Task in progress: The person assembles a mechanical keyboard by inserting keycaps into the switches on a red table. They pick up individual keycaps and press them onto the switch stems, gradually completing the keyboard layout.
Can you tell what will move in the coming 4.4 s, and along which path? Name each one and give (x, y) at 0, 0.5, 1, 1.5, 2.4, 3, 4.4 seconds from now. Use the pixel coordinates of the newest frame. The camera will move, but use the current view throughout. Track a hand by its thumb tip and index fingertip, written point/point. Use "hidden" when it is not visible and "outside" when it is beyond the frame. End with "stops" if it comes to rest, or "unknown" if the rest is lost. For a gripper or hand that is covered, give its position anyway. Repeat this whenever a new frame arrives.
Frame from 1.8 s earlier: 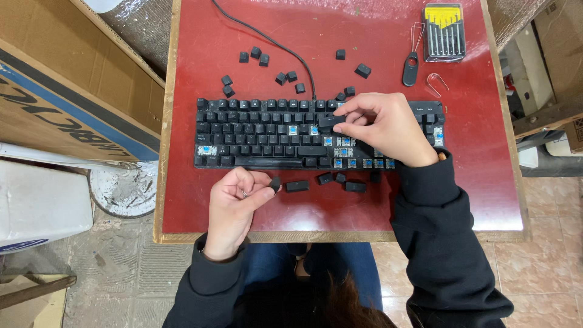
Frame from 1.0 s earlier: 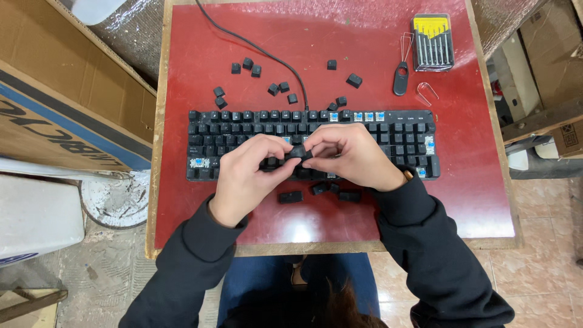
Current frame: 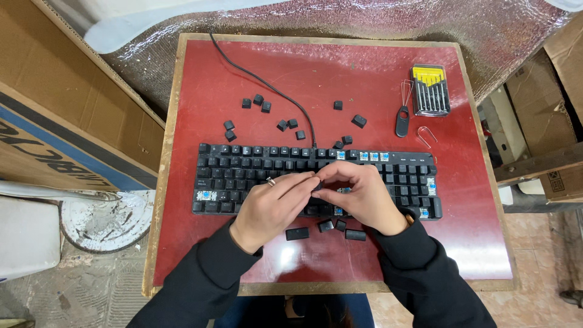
small black keycap: (282, 125) (282, 125) (286, 120) (343, 145) hidden hidden hidden
left hand: (307, 184)/(311, 181) (327, 218)/(332, 211) (335, 229)/(338, 228) (340, 240)/(346, 234) (343, 241)/(349, 237) (342, 238)/(346, 236) (337, 232)/(339, 233)
right hand: (315, 193)/(311, 180) (301, 137)/(299, 126) (282, 127)/(282, 120) (346, 151)/(342, 138) (317, 173)/(317, 174) (317, 172)/(318, 175) (349, 163)/(341, 169)

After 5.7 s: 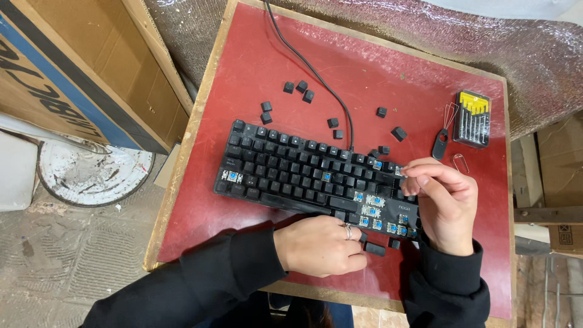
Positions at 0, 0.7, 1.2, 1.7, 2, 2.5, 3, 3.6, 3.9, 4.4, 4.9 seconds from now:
left hand: (352, 248)/(348, 257) (344, 175)/(347, 172) (283, 101)/(291, 87) (287, 100)/(296, 82) (285, 96)/(298, 87) (334, 160)/(346, 148) (333, 175)/(325, 178) (330, 184)/(320, 188) (330, 185)/(319, 192) (309, 138)/(314, 141) (311, 142)/(318, 142)
right hand: (419, 177)/(409, 175) (427, 173)/(417, 169) (427, 175)/(419, 170) (422, 177)/(414, 174) (420, 174)/(411, 170) (421, 170)/(413, 166) (411, 169)/(404, 165) (410, 169)/(403, 165) (409, 173)/(401, 169) (417, 172)/(410, 169) (428, 166)/(421, 162)

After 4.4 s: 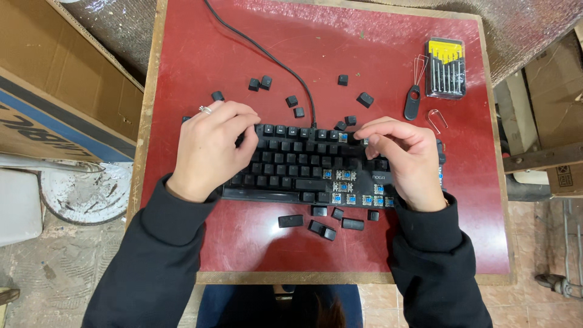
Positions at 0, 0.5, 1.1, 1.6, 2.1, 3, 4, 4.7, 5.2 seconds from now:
small black keycap: (341, 126) (341, 126) (341, 126) (341, 126) (341, 126) (343, 125) (332, 176) hidden hidden
left hand: (248, 122)/(256, 124) (251, 125)/(260, 124) (257, 127)/(264, 126) (255, 127)/(260, 127) (253, 120)/(259, 121) (251, 110)/(247, 107) (260, 109)/(252, 105) stops
right hand: (369, 137)/(361, 135) (382, 128)/(372, 126) (374, 132)/(367, 131) (372, 133)/(365, 135) (366, 128)/(357, 126) (347, 128)/(342, 118) (332, 178)/(330, 174) (331, 177)/(329, 177) (329, 179)/(331, 182)

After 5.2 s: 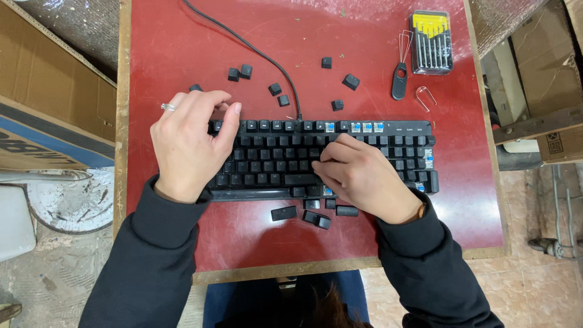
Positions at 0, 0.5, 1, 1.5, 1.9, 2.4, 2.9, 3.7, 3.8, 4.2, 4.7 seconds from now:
small black keycap: hidden hidden hidden hidden hidden (310, 170) (309, 170) (323, 159) (321, 163) (319, 164) (352, 140)
left hand: (236, 103)/(230, 100) (237, 103)/(229, 102) (237, 103)/(231, 102) (238, 103)/(231, 101) (269, 137)/(270, 133) (304, 177)/(314, 157) (298, 173)/(316, 147) (269, 148)/(297, 139) (271, 153)/(296, 153) (284, 169)/(305, 167) (288, 166)/(309, 158)
right hand: (317, 169)/(319, 172) (317, 169)/(320, 172) (321, 169)/(320, 166) (320, 168)/(319, 164) (322, 164)/(322, 165) (320, 173)/(319, 174) (318, 176)/(314, 172) (327, 161)/(322, 155) (325, 164)/(322, 158) (326, 163)/(324, 159) (353, 145)/(354, 133)

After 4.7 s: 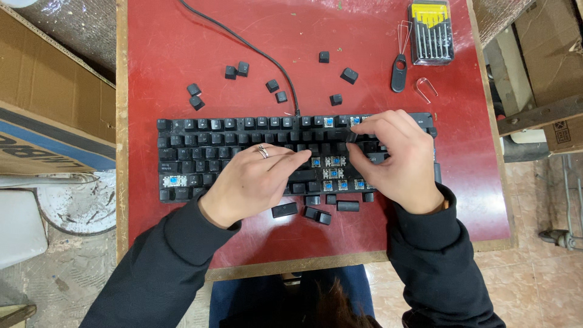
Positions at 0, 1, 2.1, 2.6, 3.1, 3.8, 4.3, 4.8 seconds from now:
small black keycap: (350, 136) hidden (308, 163) (307, 170) (315, 169) (318, 169) hidden hidden
left hand: (286, 164)/(306, 156) (303, 171)/(317, 160) (306, 165)/(306, 163) (307, 173)/(303, 168) (308, 171)/(307, 171) (306, 168)/(308, 169) (313, 176)/(312, 156) (296, 176)/(315, 135)
right hand: (350, 141)/(351, 129) (312, 167)/(309, 161) (308, 170)/(309, 155) (308, 175)/(306, 166) (314, 174)/(311, 165) (319, 173)/(317, 163) (312, 176)/(318, 173) (312, 180)/(309, 173)

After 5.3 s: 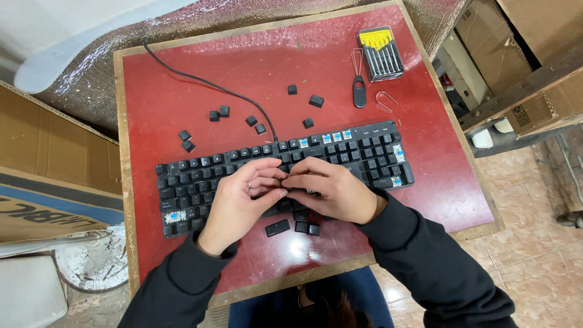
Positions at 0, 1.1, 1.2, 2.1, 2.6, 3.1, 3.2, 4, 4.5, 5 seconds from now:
small black keycap: (224, 111) (224, 111) (224, 111) (224, 111) (224, 111) (224, 111) (224, 111) (229, 114) (340, 103) (343, 132)
left hand: (281, 195)/(281, 163) (274, 180)/(280, 170) (274, 180)/(280, 170) (276, 182)/(284, 174) (279, 183)/(288, 181) (285, 193)/(290, 193) (287, 199)/(294, 197) (283, 207)/(282, 220) (286, 204)/(291, 206) (284, 197)/(290, 196)
right hand: (290, 189)/(284, 185) (335, 137)/(329, 129) (335, 136)/(327, 131) (334, 136)/(326, 136) (332, 138)/(326, 138) (298, 135)/(289, 133) (277, 128)/(273, 127) (233, 117)/(228, 116) (340, 108)/(335, 101) (341, 140)/(339, 135)

